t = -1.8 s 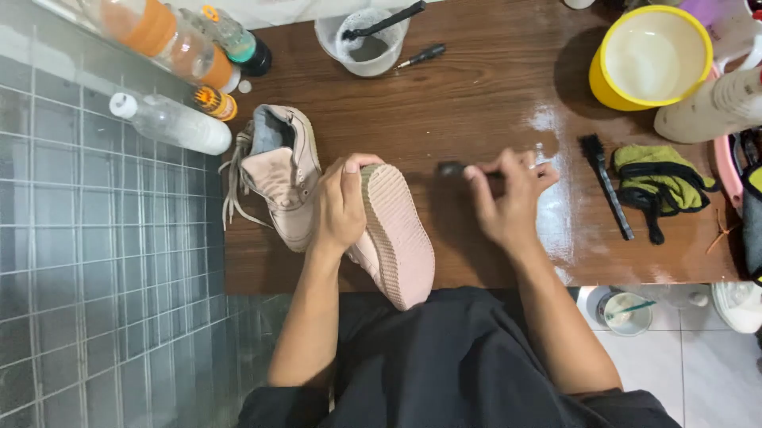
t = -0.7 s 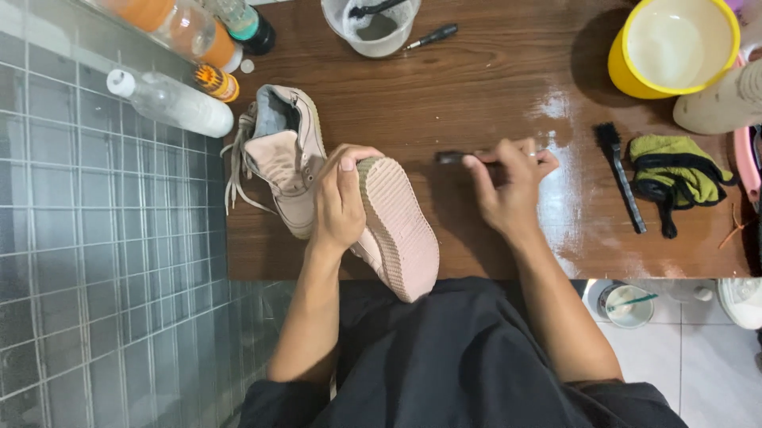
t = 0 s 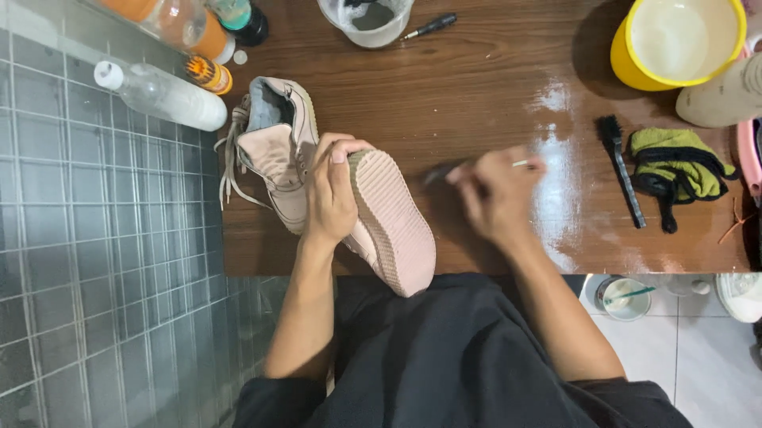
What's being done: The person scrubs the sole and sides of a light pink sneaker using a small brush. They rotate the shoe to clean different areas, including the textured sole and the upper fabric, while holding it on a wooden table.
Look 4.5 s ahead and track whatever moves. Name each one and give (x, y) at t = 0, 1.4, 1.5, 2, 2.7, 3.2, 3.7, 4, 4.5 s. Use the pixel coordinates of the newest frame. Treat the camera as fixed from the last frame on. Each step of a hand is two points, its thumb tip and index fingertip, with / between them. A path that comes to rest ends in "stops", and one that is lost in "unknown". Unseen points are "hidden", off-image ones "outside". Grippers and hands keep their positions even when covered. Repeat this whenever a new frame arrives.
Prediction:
light pink sneaker without laces: (391, 224) (403, 231) (398, 233) (403, 235) (406, 243) (399, 234) (400, 235) (382, 234) (366, 236)
small black scrubbing brush: (458, 171) (421, 182) (468, 134) (410, 184) (412, 186) (471, 132) (423, 182) (506, 153) (436, 208)
left hand: (329, 149)/(371, 151) (355, 162)/(393, 157) (345, 163)/(383, 158) (357, 163)/(397, 158) (362, 173)/(400, 165) (348, 165)/(388, 162) (353, 165)/(391, 161) (314, 176)/(363, 168) (246, 246)/(305, 230)
right hand: (454, 174)/(463, 182) (417, 181)/(430, 194) (468, 138)/(472, 147) (419, 183)/(435, 198) (409, 190)/(436, 198) (461, 131)/(477, 134) (423, 181)/(440, 191) (512, 151)/(499, 158) (458, 214)/(412, 217)

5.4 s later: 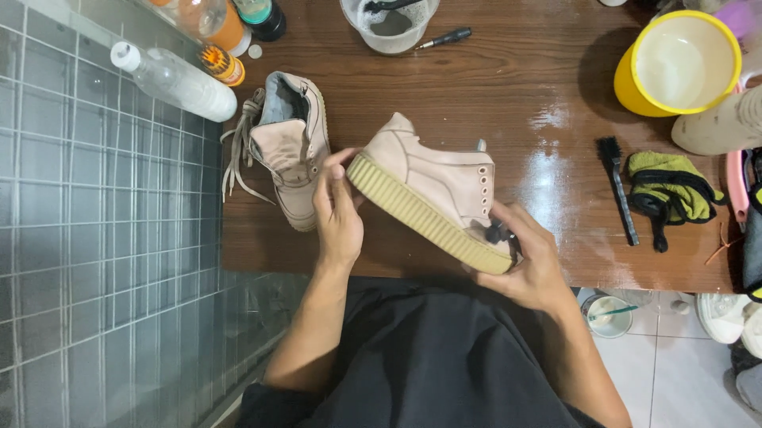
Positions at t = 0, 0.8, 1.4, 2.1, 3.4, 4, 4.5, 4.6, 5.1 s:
light pink sneaker without laces: (431, 194) (398, 203) (392, 215) (391, 212) (399, 199) (426, 169) (421, 181) (428, 181) (415, 177)
small black scrubbing brush: (505, 238) (529, 127) (502, 105) (623, 183) (622, 348) (611, 251) (678, 233) (640, 218) (520, 224)
left hand: (333, 171)/(354, 150) (326, 168)/(339, 140) (328, 169)/(338, 148) (327, 167)/(334, 148) (325, 184)/(336, 154) (353, 164)/(342, 128) (353, 176)/(338, 147) (364, 175)/(350, 145) (358, 198)/(335, 182)
right hand: (470, 270)/(487, 205) (531, 134)/(522, 91) (525, 116)/(500, 85) (584, 181)/(556, 156) (611, 367)/(634, 366) (558, 266)/(554, 232) (643, 221)/(650, 219) (635, 216)/(620, 208) (530, 223)/(521, 233)

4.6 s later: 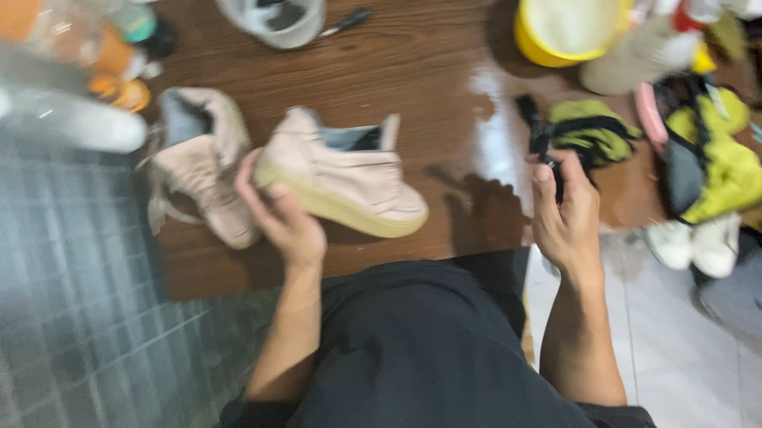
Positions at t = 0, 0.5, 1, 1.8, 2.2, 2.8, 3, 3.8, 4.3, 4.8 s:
light pink sneaker without laces: (341, 175) (329, 174) (367, 171) (361, 164) (368, 169) (368, 175) (363, 185) (355, 207) (351, 194) (362, 188)
small black scrubbing brush: (551, 169) (446, 197) (445, 186) (427, 188) (426, 184) (414, 206) (437, 191) (474, 197) (426, 196) (424, 191)
left hand: (270, 184)/(250, 154) (271, 208)/(249, 196) (362, 229)/(294, 197) (368, 231)/(282, 196) (383, 240)/(311, 192) (380, 242)/(317, 196) (379, 242)/(306, 193) (403, 243)/(339, 200) (358, 256)/(275, 190) (347, 257)/(294, 200)
right hand: (546, 168)/(534, 162) (453, 195)/(450, 206) (429, 179)/(436, 181) (410, 188)/(417, 187) (411, 185)/(416, 187) (399, 211)/(405, 213) (419, 192)/(429, 190) (447, 196)/(493, 209) (415, 193)/(423, 196) (415, 189)/(425, 192)

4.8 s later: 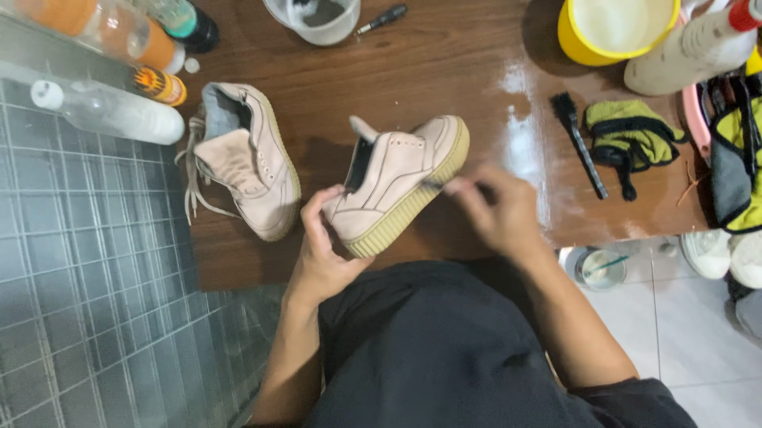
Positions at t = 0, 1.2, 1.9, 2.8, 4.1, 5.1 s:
light pink sneaker without laces: (396, 182) (374, 173) (378, 175) (363, 171) (287, 162) (330, 185)
small black scrubbing brush: (458, 188) (471, 158) (472, 135) (540, 144) (474, 162) (486, 202)
left hand: (377, 250)/(329, 190) (358, 238)/(319, 183) (357, 235)/(320, 180) (348, 233)/(296, 180) (309, 211)/(207, 163) (403, 228)/(300, 147)
right hand: (449, 185)/(459, 189) (455, 156)/(469, 162) (465, 135)/(483, 139) (530, 127)/(537, 136) (482, 174)/(449, 129) (461, 203)/(458, 203)

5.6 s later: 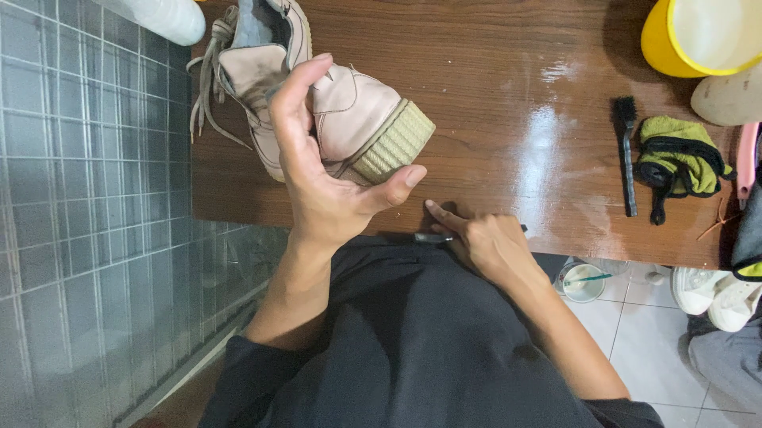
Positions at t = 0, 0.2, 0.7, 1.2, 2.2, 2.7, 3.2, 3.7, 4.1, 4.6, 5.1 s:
light pink sneaker without laces: (363, 121) (357, 123) (356, 124) (391, 132) (461, 147) (442, 163) (438, 154) (435, 145) (434, 149) (433, 151) (428, 153)
small black scrubbing brush: (450, 238) (496, 257) (590, 292) (577, 292) (501, 180) (515, 146) (551, 122) (460, 184) (491, 152) (498, 152) (481, 163)
left hand: (416, 172)/(319, 64) (410, 172)/(311, 66) (407, 173)/(304, 69) (441, 188)/(343, 70) (478, 109)/(472, 66) (475, 89)/(487, 48) (467, 72)/(471, 34) (454, 65)/(455, 29) (450, 63)/(452, 27) (452, 67)/(457, 29) (446, 64)/(449, 25)
right hand: (438, 233)/(428, 203) (495, 254)/(476, 222) (613, 309)/(614, 312) (585, 307)/(553, 262) (466, 181)/(505, 204) (506, 138)/(525, 155) (546, 121)/(557, 136) (440, 184)/(455, 188) (473, 147)/(483, 157) (482, 146)/(490, 159) (459, 160)/(469, 169)

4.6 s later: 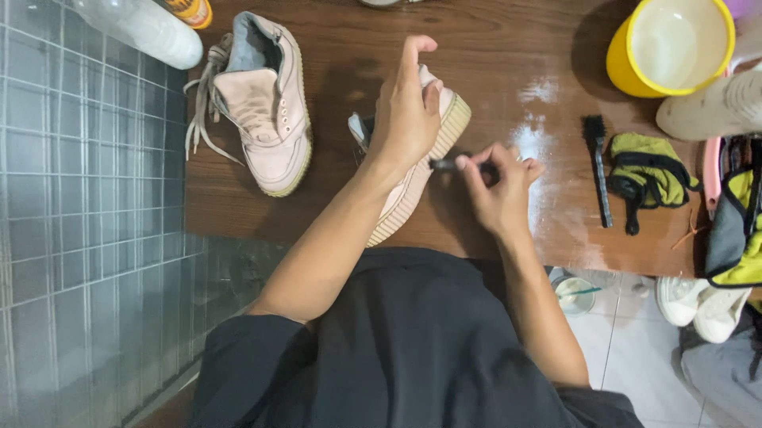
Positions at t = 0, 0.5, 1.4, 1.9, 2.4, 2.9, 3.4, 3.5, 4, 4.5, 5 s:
light pink sneaker without laces: (414, 164) (410, 167) (410, 158) (395, 157) (389, 149) (409, 94) (414, 95) (412, 94) (416, 97) (419, 97) (417, 88)
small black scrubbing brush: (476, 165) (460, 176) (442, 158) (494, 96) (490, 79) (452, 98) (499, 66) (455, 107) (506, 57) (481, 77) (442, 129)
left hand: (429, 87)/(432, 53) (424, 85)/(425, 50) (434, 84)/(426, 60) (416, 116)/(424, 77) (384, 222)/(353, 155) (398, 165)/(380, 116) (403, 169)/(381, 120) (404, 163)/(376, 123) (402, 167)/(384, 129) (402, 167)/(388, 127) (401, 159)/(383, 121)
right hand: (461, 160)/(469, 172) (439, 173)/(449, 181) (434, 158)/(451, 163) (485, 96)/(494, 98) (474, 74)/(491, 86) (446, 97)/(458, 102) (490, 65)/(491, 74) (437, 110)/(447, 117) (496, 59)/(502, 64) (469, 76)/(474, 83) (429, 136)/(437, 147)

